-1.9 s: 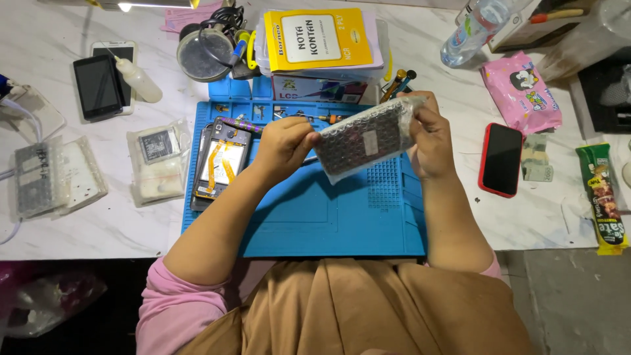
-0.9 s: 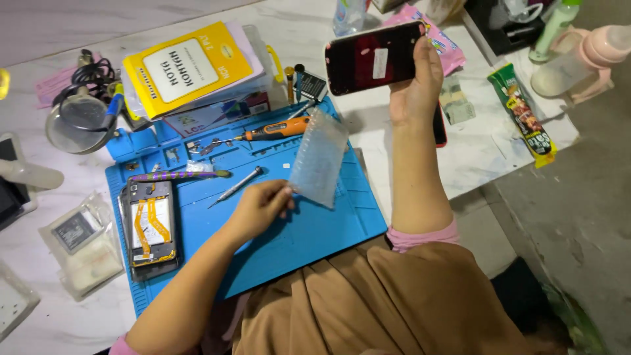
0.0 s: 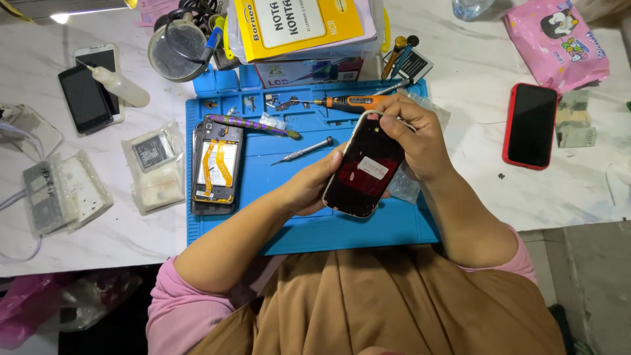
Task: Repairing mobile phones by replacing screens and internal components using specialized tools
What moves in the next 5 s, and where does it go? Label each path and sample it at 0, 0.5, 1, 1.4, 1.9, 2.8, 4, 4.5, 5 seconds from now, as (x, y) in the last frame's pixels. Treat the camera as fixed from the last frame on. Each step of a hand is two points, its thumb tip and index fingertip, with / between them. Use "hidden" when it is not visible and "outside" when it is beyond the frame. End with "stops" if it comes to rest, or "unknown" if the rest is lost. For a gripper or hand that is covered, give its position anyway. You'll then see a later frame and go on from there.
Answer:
white smartphone body: (365, 166) (372, 175) (373, 176) (372, 176) (373, 176) (373, 181) (354, 151) (354, 144) (352, 139)
dark red phone back cover with white inside: (367, 166) (373, 175) (375, 176) (374, 176) (374, 176) (375, 181) (357, 152) (356, 144) (356, 140)
left hand: (343, 154)/(380, 141) (346, 166)/(374, 144) (342, 171)/(367, 146) (341, 172)/(367, 145) (343, 171)/(368, 143) (344, 171)/(369, 142) (354, 175)/(348, 126) (361, 174)/(340, 121) (360, 169)/(337, 120)
right hand: (380, 118)/(383, 133) (382, 122)/(385, 143) (384, 117)/(376, 142) (386, 116)/(374, 140) (385, 116)/(374, 142) (386, 117)/(375, 141) (360, 154)/(354, 109) (361, 164)/(353, 116) (361, 163)/(350, 123)

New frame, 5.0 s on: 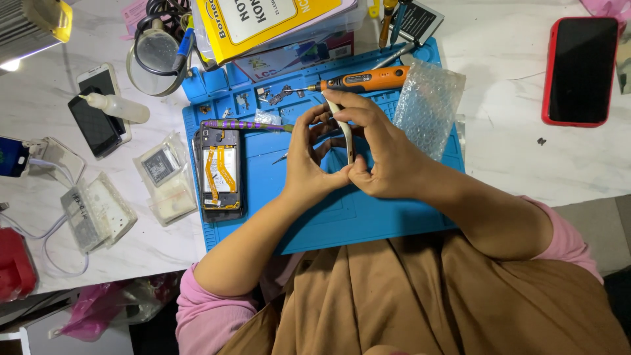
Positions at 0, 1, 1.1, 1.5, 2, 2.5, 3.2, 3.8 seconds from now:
white smartphone body: (344, 130) (309, 121) (307, 122) (297, 126) (308, 130) (301, 118) (294, 119) (294, 118)
dark red phone back cover with white inside: (348, 130) (310, 116) (309, 116) (300, 118) (310, 112) (325, 85) (326, 95) (338, 87)
left hand: (358, 162)/(328, 109) (319, 128)/(310, 102) (316, 127)/(310, 102) (283, 116)/(308, 103) (292, 113)/(325, 109) (276, 113)/(318, 95) (264, 116)/(317, 93) (266, 116)/(319, 93)
right hand: (357, 155)/(334, 116) (342, 150)/(322, 119) (339, 149)/(321, 119) (324, 171)/(318, 117) (344, 149)/(333, 118) (364, 107)/(360, 98) (375, 115)/(374, 109) (389, 104)/(395, 101)

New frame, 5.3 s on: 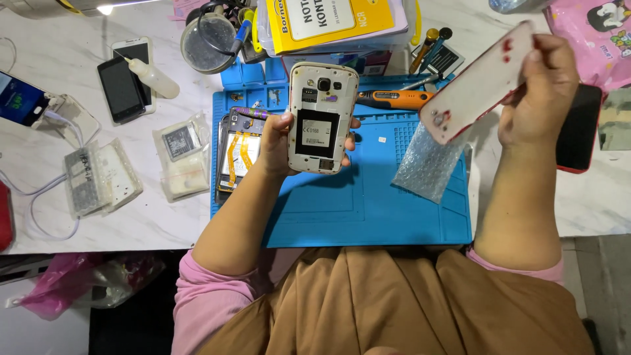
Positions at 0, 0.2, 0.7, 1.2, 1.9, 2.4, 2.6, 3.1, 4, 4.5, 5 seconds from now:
white smartphone body: (321, 117) (322, 117) (321, 115) (316, 109) (352, 194) (349, 214) (359, 199) (348, 196) stops
dark red phone back cover with white inside: (478, 84) (434, 139) (436, 141) (424, 165) (421, 148) (433, 133) stops
silver precision screwdriver: hidden hidden hidden hidden (324, 148) (334, 150) (381, 123) (357, 158) (362, 149) (365, 142) (365, 139)
left hand: (290, 118)/(353, 98) (289, 118)/(350, 97) (291, 116)/(350, 96) (281, 104)/(341, 87) (353, 181)/(369, 162) (353, 195)/(370, 177) (352, 187)/(362, 157) (352, 153)/(354, 148) (367, 157)/(372, 145) (372, 155)/(371, 144) (372, 153)/(368, 149)
right hand: (526, 57)/(529, 50) (455, 96)/(445, 96) (461, 109)/(453, 108) (446, 135)/(438, 121) (416, 113)/(411, 102) (359, 148)/(354, 141) (396, 115)/(396, 102) (363, 162)/(378, 150) (367, 154)/(373, 146) (369, 147)/(376, 139) (364, 147)/(373, 140)

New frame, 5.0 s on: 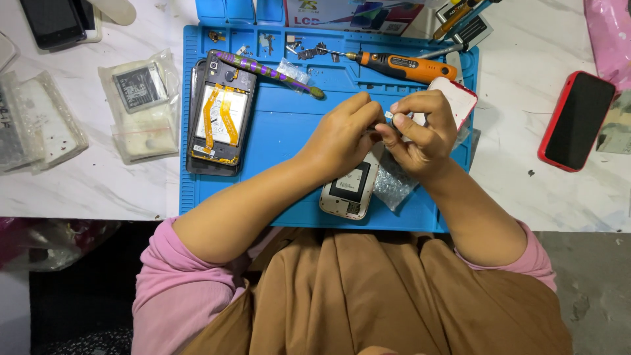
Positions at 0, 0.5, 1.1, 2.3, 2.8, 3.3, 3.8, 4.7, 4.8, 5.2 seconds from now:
left hand: (379, 130)/(378, 126) (381, 136)/(386, 125) (373, 135)/(374, 129) (388, 128)/(373, 126) (388, 132)/(383, 123) (384, 133)/(383, 123) (391, 132)/(372, 123) (374, 131)/(365, 125) stops
right hand: (378, 126)/(392, 120) (377, 129)/(393, 122) (379, 126)/(387, 108) (378, 121)/(397, 108) (387, 113)/(402, 106) (391, 114)/(403, 109) (384, 122)/(399, 111) (380, 122)/(391, 107) (379, 122)/(392, 102) (376, 129)/(390, 109)

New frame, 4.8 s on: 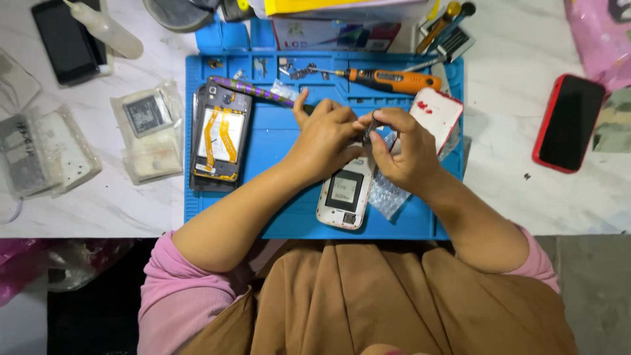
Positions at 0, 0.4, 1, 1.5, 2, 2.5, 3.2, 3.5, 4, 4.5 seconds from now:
silver precision screwdriver: (370, 128) (366, 137) (370, 127) (368, 126) (379, 132) (388, 123) (385, 127) (384, 129) (384, 134) (383, 137)
left hand: (362, 148)/(355, 136) (361, 145)/(355, 138) (360, 147)/(360, 141) (359, 144)/(357, 137) (363, 141)/(357, 140) (359, 135)/(354, 138) (341, 127)/(337, 123) (345, 125)/(342, 126) (336, 115)/(337, 117) (356, 176)/(352, 146)
right hand: (363, 134)/(373, 115) (361, 141)/(372, 122) (365, 133)/(378, 111) (365, 138)/(376, 121) (372, 138)/(390, 126) (388, 131)/(408, 122) (373, 134)/(394, 124) (372, 134)/(392, 125) (368, 137)/(391, 128) (365, 139)/(394, 132)

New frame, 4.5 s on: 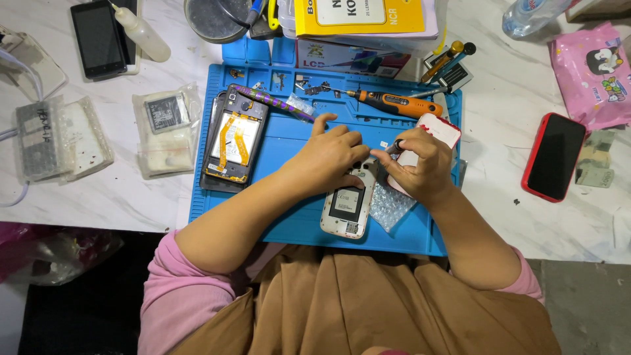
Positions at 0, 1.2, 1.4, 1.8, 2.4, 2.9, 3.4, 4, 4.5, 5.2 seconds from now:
silver precision screwdriver: (391, 149) (384, 148) (389, 145) (398, 150) (392, 150) (383, 160) (387, 151) (394, 148) (388, 155) (389, 149)
left hand: (361, 186)/(359, 157) (368, 173)/(367, 151) (374, 158)/(381, 148) (384, 158)/(381, 161) (386, 161)/(383, 154) (382, 167)/(382, 155) (383, 162)/(382, 151) (383, 160)/(387, 149) (382, 163)/(390, 150) (378, 169)/(387, 151)
right hand: (374, 150)/(402, 144) (373, 153)/(397, 143) (380, 147)/(399, 145) (392, 146)/(402, 155) (392, 145)/(404, 154) (381, 160)/(394, 167) (382, 153)/(394, 158) (394, 144)/(408, 151) (388, 149)/(401, 157) (382, 144)/(401, 146)

